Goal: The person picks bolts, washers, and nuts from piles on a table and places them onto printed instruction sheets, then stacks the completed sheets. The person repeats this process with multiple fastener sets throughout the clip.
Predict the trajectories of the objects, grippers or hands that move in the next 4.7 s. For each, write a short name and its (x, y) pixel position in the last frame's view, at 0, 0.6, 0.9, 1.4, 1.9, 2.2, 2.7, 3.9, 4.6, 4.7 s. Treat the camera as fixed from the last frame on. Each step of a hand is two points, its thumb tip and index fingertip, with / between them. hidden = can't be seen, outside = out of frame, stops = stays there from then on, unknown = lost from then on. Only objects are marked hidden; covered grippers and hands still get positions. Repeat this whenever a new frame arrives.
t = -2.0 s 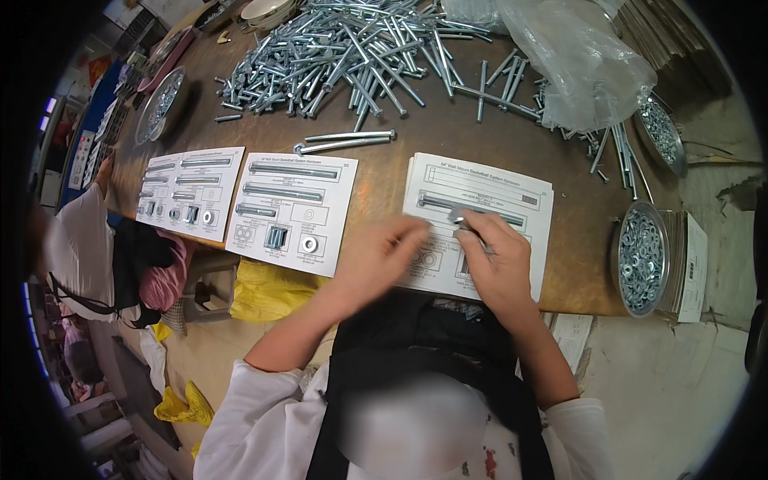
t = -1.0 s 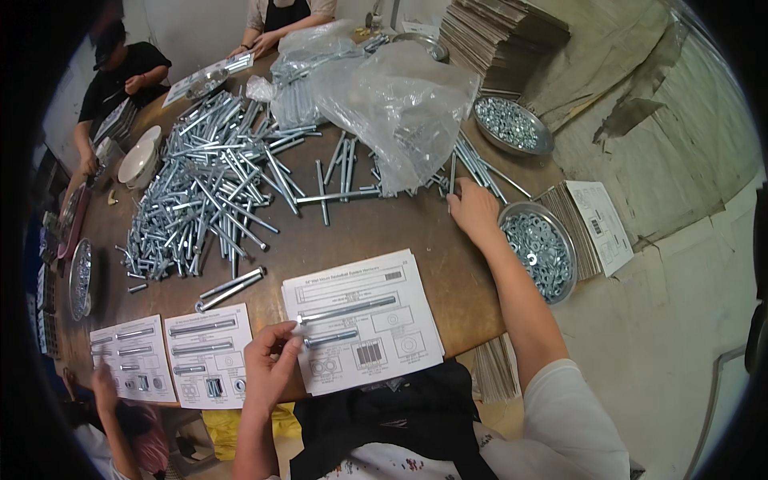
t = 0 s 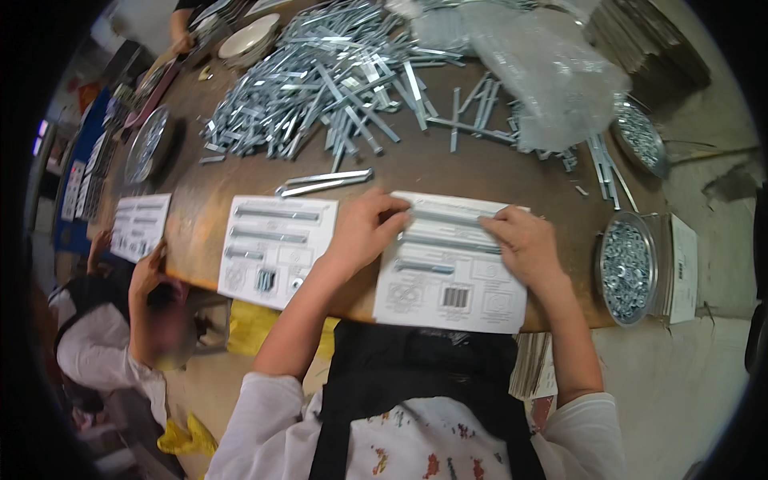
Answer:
bunch of small screws: hidden (541, 144) (540, 166) (537, 211) (543, 210) (491, 280) (451, 299) stops
left hand: (399, 220)/(400, 209) (413, 189)/(410, 183) (494, 183)/(488, 173) (512, 198)/(518, 184) (531, 205)/(526, 195) (469, 280)/(480, 270) (521, 250)/(519, 237) (453, 314)/(464, 276) (442, 312)/(446, 302) (441, 312)/(445, 303)
right hand: (499, 234)/(481, 224) (530, 144)/(547, 130) (505, 135)/(518, 118) (545, 210)/(549, 195) (559, 241)/(567, 223) (514, 289)/(511, 265) (553, 245)/(564, 235) (471, 292)/(469, 286) (460, 314)/(463, 289) (460, 314)/(464, 289)

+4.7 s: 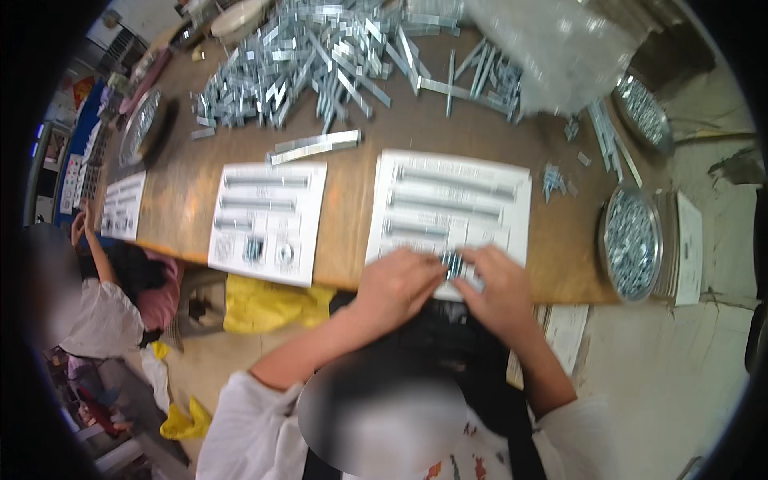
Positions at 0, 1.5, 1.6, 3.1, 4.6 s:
left hand: (437, 279)/(441, 269) (375, 73)/(370, 71) (380, 72)/(374, 68) (385, 249)/(381, 241) (486, 309)/(494, 296)
right hand: (457, 282)/(461, 255) (392, 32)/(388, 30) (394, 31)/(394, 29) (411, 273)/(411, 256) (611, 277)/(612, 268)

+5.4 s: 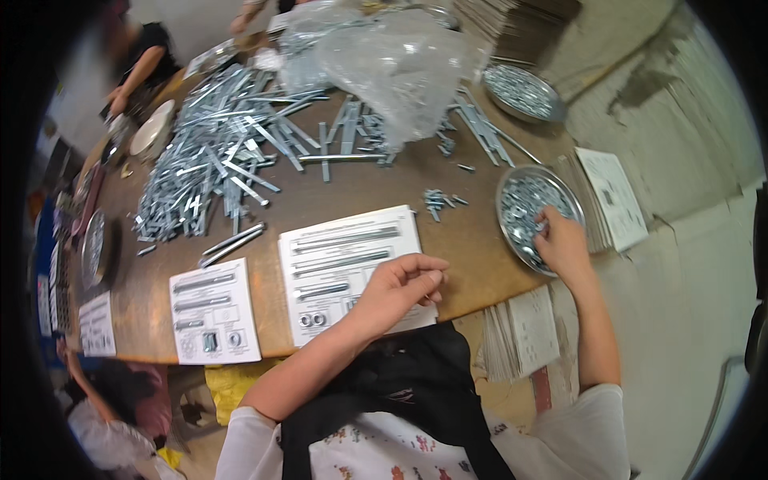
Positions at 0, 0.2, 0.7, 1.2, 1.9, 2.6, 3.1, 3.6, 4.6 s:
small stack of flat washers: (541, 227) (548, 225) (524, 251) (454, 255) (404, 290) (414, 315) (408, 301) stops
left hand: (433, 277)/(443, 270) (444, 269)/(455, 264) (450, 278)/(461, 276) (438, 243)/(456, 239) (390, 265)/(421, 258) (398, 293)/(431, 279) (425, 359)/(451, 362) (268, 337)/(266, 325) (264, 285)/(258, 270)
right hand: (545, 234)/(543, 220) (548, 233)/(546, 225) (525, 259)/(528, 250) (459, 261)/(460, 245) (413, 297)/(404, 254) (417, 320)/(414, 301) (413, 305)/(413, 295) (420, 213)/(417, 207) (425, 207)/(417, 195)

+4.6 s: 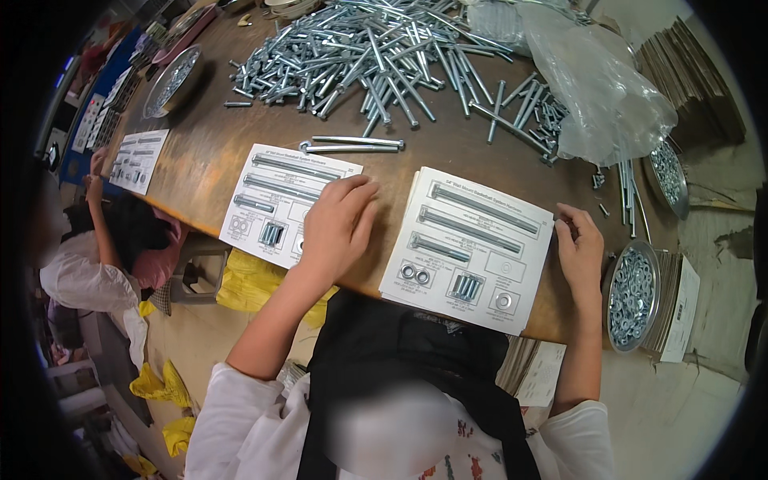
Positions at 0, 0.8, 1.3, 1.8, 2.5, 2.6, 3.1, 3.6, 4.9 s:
printed instruction sheet: (470, 248) (470, 248) (475, 252) (372, 246) (271, 198) (267, 199) stops
printed instruction sheet: (289, 204) (227, 186) (192, 180) stops
short hex bolt: (440, 248) (440, 248) (440, 248) (341, 237) (235, 193) stops
long hex bolt: (485, 209) (485, 209) (485, 209) (396, 201) (276, 159) (271, 159) stops
bunch of small screws: (466, 287) (466, 287) (466, 287) (365, 274) (247, 222) stops
steel hex nut: (408, 272) (408, 272) (408, 272) (308, 253) (212, 212) stops
steel hex nut: (422, 277) (422, 277) (422, 277) (321, 260) (220, 215) stops
small stack of flat washers: (504, 301) (504, 301) (504, 301) (410, 296) (280, 233) stops
medium-length hex bolt: (350, 148) (350, 148) (350, 148) (350, 148) (350, 148) (350, 148) (350, 144) (377, 125) (470, 228)
left hand: (376, 207)/(377, 188) (274, 196)/(277, 173) (236, 193)/(238, 176) (315, 276)/(328, 280) (222, 242)/(231, 237) (222, 247)/(230, 241) (367, 253)/(366, 228) (427, 256)/(409, 212) (418, 218)/(415, 197)
right hand: (563, 224)/(562, 209) (561, 221)/(558, 209) (563, 234)/(566, 228) (482, 215)/(480, 212) (354, 160)/(349, 159) (343, 159)/(342, 157) (379, 146)/(383, 146) (429, 131)/(424, 129) (511, 247)/(518, 236)

